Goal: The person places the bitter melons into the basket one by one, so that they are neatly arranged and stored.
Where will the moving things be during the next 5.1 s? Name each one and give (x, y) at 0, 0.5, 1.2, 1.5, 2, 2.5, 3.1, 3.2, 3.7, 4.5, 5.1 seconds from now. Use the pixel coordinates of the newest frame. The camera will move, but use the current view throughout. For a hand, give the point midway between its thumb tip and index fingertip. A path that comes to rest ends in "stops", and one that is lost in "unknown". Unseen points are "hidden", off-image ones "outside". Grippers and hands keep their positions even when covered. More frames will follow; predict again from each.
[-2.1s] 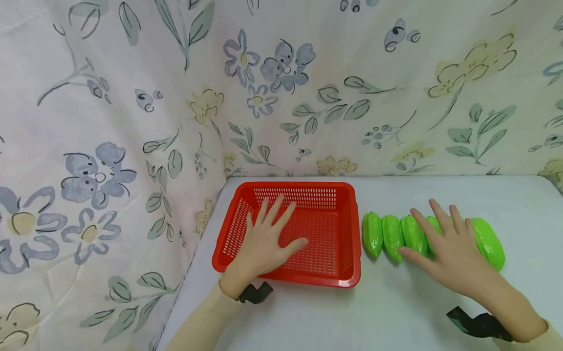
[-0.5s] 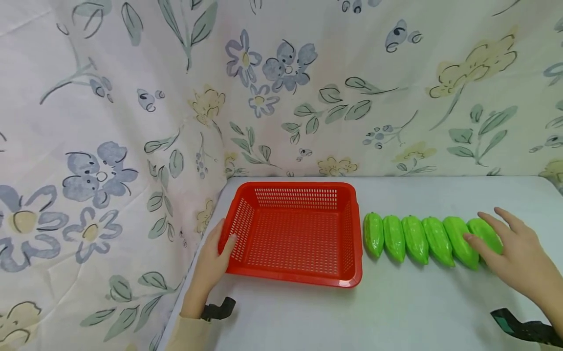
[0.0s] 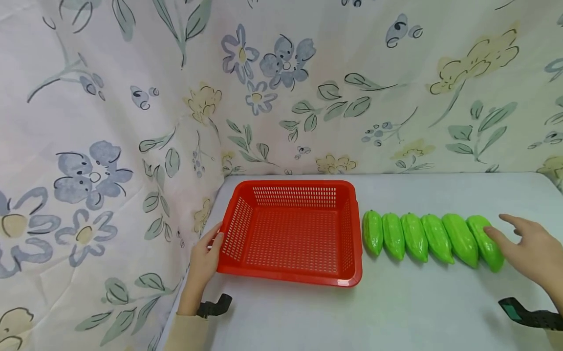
green bitter melon: (486, 242) (486, 242) (485, 243) (485, 244) (488, 240) (491, 224) (470, 222) (461, 220) (412, 208) (309, 207) (259, 214)
right hand: (501, 222) (497, 223) (493, 223) (492, 222) (499, 218) (509, 204) (482, 203) (473, 202) (420, 189) (311, 189) (261, 200)

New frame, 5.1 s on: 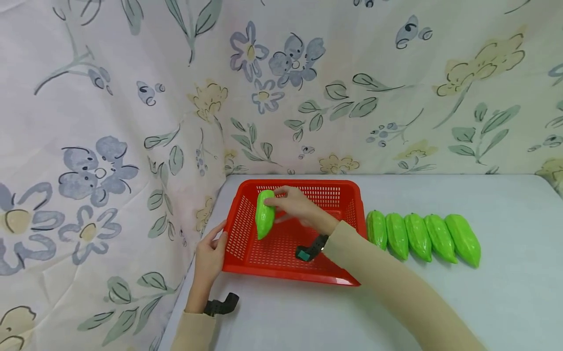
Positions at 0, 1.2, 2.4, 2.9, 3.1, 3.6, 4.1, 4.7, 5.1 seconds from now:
green bitter melon: (265, 214) (255, 229) stops
right hand: (266, 199) (254, 220) (261, 215) (260, 218) (264, 212) (268, 201) (283, 196) (344, 192) (400, 194)

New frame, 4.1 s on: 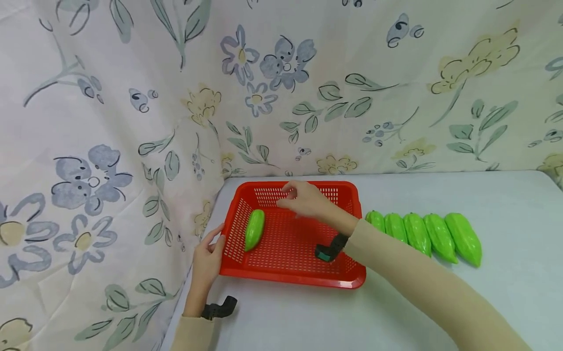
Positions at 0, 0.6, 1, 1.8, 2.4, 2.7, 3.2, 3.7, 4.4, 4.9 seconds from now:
right hand: (278, 198) (340, 193) (396, 194) (490, 191) (500, 195) (492, 202) (478, 220) (471, 223) (466, 223) (465, 223)

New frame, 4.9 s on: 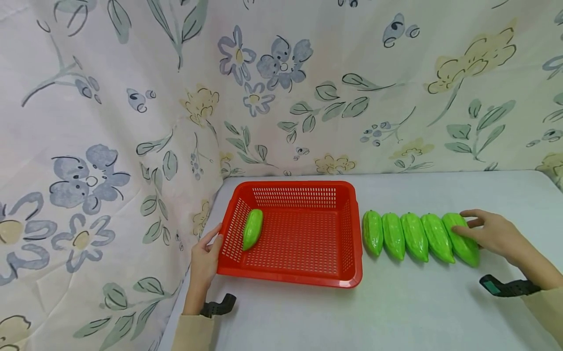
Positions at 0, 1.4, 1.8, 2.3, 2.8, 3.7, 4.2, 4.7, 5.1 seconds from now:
green bitter melon: (461, 239) (473, 211) (451, 209) (426, 207) (384, 207) (318, 207) (282, 215) (264, 218) (257, 219)
right hand: (463, 223) (485, 193) (462, 190) (432, 189) (388, 189) (319, 189) (282, 198) (262, 201) (253, 202)

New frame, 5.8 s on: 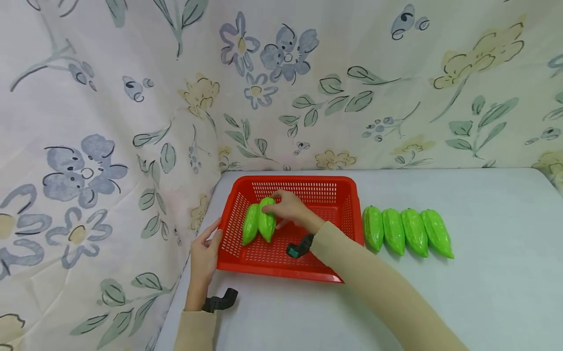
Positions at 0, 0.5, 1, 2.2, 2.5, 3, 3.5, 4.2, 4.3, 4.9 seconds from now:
right hand: (264, 205) (267, 208) (269, 212) (258, 205) (254, 210) (257, 210) (277, 210) (334, 207) (344, 206) (403, 202)

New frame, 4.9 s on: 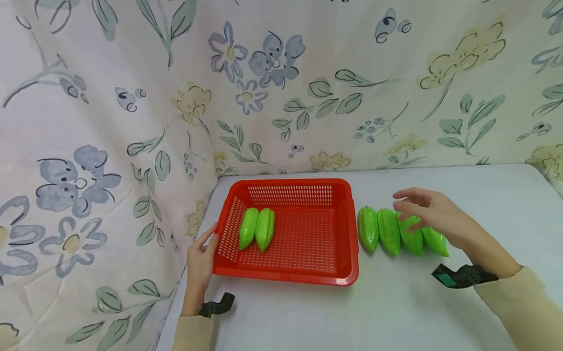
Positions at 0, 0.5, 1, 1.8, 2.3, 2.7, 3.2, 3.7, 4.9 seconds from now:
green bitter melon: (434, 237) (434, 237) (434, 237) (434, 237) (432, 231) (433, 231) (441, 217) (448, 207) (371, 203)
right hand: (395, 201) (437, 199) (443, 201) (432, 212) (427, 213) (428, 213) (438, 198) (444, 186) (367, 184)

